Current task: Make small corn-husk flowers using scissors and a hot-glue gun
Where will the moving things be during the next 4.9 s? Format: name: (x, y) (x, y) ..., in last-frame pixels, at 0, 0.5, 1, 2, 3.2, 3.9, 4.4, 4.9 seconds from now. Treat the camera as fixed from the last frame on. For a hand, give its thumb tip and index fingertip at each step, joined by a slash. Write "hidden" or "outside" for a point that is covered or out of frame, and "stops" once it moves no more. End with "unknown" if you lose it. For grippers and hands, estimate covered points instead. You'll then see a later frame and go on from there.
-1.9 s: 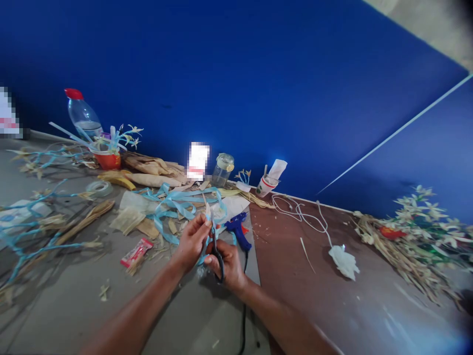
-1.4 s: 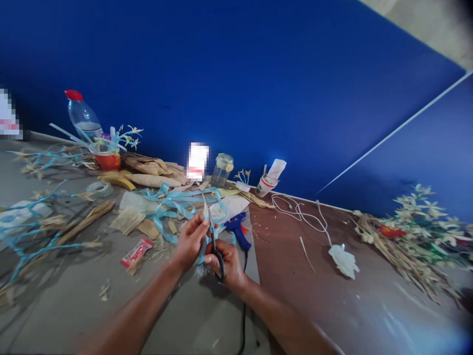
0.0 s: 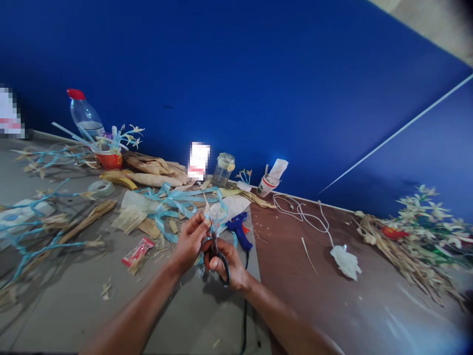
black-handled scissors: (214, 247) (214, 244) (211, 248) (213, 250) (227, 240) (218, 225) (202, 230) (194, 228)
small corn-husk flower: (207, 210) (206, 209) (203, 207) (201, 208) (199, 206) (193, 201) (192, 200) (182, 198)
left hand: (210, 219)/(209, 225) (209, 220)/(206, 225) (206, 215)/(201, 220) (203, 217)/(200, 221) (202, 213)/(199, 218) (198, 208)/(193, 212) (196, 209)/(192, 210) (191, 206)/(188, 208)
right hand: (212, 265)/(204, 257) (208, 262)/(210, 260) (207, 269)/(200, 259) (210, 266)/(210, 266) (221, 250)/(215, 245) (210, 230)/(222, 225) (202, 232)/(208, 215) (197, 223)/(198, 221)

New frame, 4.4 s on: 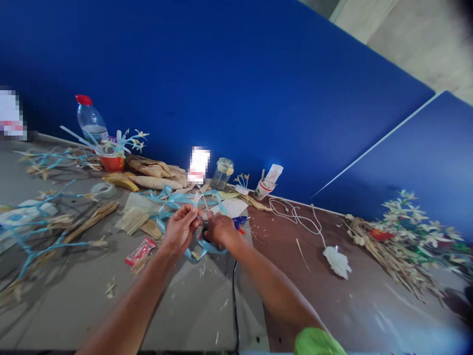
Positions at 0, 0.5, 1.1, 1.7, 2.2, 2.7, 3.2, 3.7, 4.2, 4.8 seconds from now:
black-handled scissors: (205, 230) (197, 228) (188, 232) (191, 232) (189, 223) (196, 218) stops
blue hot-glue gun: (239, 223) (239, 223) (239, 223) (239, 223) (239, 223) (239, 223) (228, 226) (235, 226) (241, 225) (232, 224)
small corn-husk flower: (196, 201) (186, 199) (178, 197) (179, 198) (180, 197) (181, 197) (178, 197) (181, 197) stops
left hand: (199, 209)/(195, 211) (195, 207)/(191, 209) (188, 203)/(181, 207) (189, 203)/(185, 208) (189, 203)/(183, 208) (189, 205)/(183, 207) (188, 204)/(181, 209) (191, 205)/(184, 208) stops
right hand: (203, 233)/(209, 217) (198, 224)/(198, 222) (189, 232)/(188, 218) (192, 235)/(188, 227) (190, 220)/(194, 210) (188, 235)/(185, 232) (225, 227)/(231, 217) (231, 232)/(239, 229) (239, 225)/(240, 227) (233, 233)/(219, 234)

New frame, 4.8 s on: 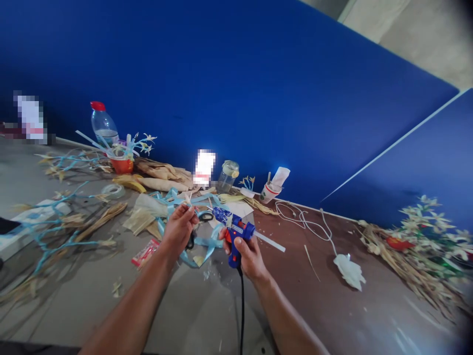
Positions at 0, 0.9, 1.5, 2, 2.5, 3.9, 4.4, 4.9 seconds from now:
blue hot-glue gun: (235, 229) (228, 233) (226, 235) (227, 236) (228, 236) (232, 233) (232, 232) (238, 228)
right hand: (238, 237)/(224, 237) (225, 245)/(217, 246) (223, 247)/(217, 247) (224, 249)/(217, 248) (227, 249)/(218, 248) (233, 245)/(219, 244) (233, 243)/(221, 243) (237, 238)/(225, 239)

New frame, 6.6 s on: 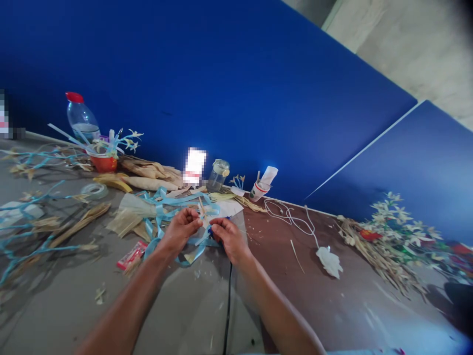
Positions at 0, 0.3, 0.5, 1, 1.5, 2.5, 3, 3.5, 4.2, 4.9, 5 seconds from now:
small corn-husk flower: (202, 214) (202, 212) (204, 212) (207, 212) (205, 213) (204, 211) (207, 211) (209, 206) (251, 178) (243, 183) (242, 183)
left hand: (205, 219)/(196, 216) (207, 221)/(197, 217) (209, 223)/(199, 218) (201, 214)/(202, 220) (207, 220)/(200, 230) (209, 221)/(197, 227) (204, 218)/(197, 223) (193, 211)/(189, 212) (196, 214)/(196, 216) stops
right hand: (212, 225)/(210, 223) (201, 220)/(204, 220) (201, 221)/(206, 221) (209, 213)/(212, 214) (204, 218)/(207, 218) (201, 220)/(206, 220) (205, 216)/(203, 215) (209, 213)/(207, 214) (246, 180)/(245, 182) (243, 187)/(241, 186) (242, 188)/(241, 188)

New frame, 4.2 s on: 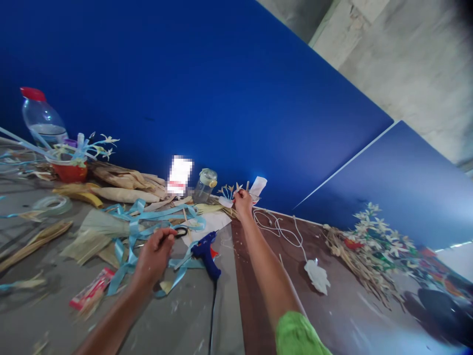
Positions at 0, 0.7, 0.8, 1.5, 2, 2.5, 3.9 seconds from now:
small corn-husk flower: (240, 189) (232, 193) (231, 194) (228, 198) (229, 198) hidden hidden
small white holder with blue-stemmed flowers: (226, 199) (226, 199) (226, 199) (223, 204) (223, 203) (201, 217) (177, 245)
right hand: (235, 191)/(233, 193) (232, 198)/(230, 197) (231, 199)/(230, 198) (229, 205)/(227, 205) (228, 204)/(229, 205) (212, 217)/(213, 214) (194, 226)/(192, 227)

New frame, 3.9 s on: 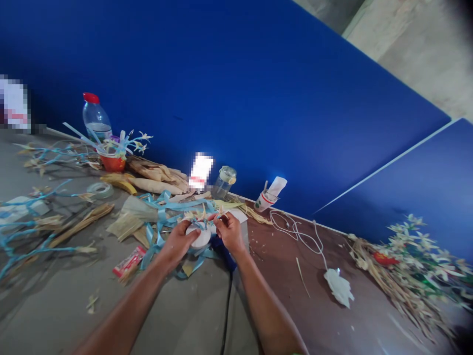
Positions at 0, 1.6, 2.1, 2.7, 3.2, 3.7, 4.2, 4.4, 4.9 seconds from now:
small white holder with blue-stemmed flowers: (200, 233) (194, 226) (234, 209) (239, 212) stops
small corn-husk piece: hidden hidden hidden hidden hidden hidden (213, 206) (213, 207) (202, 216)
left hand: (202, 228)/(200, 227) (198, 222)/(196, 221) (198, 224)/(195, 222) (196, 221)/(196, 223) (197, 220)/(195, 225) (195, 220)/(194, 225) (193, 220)/(193, 224) (191, 220)/(192, 224) (199, 224)/(200, 222)

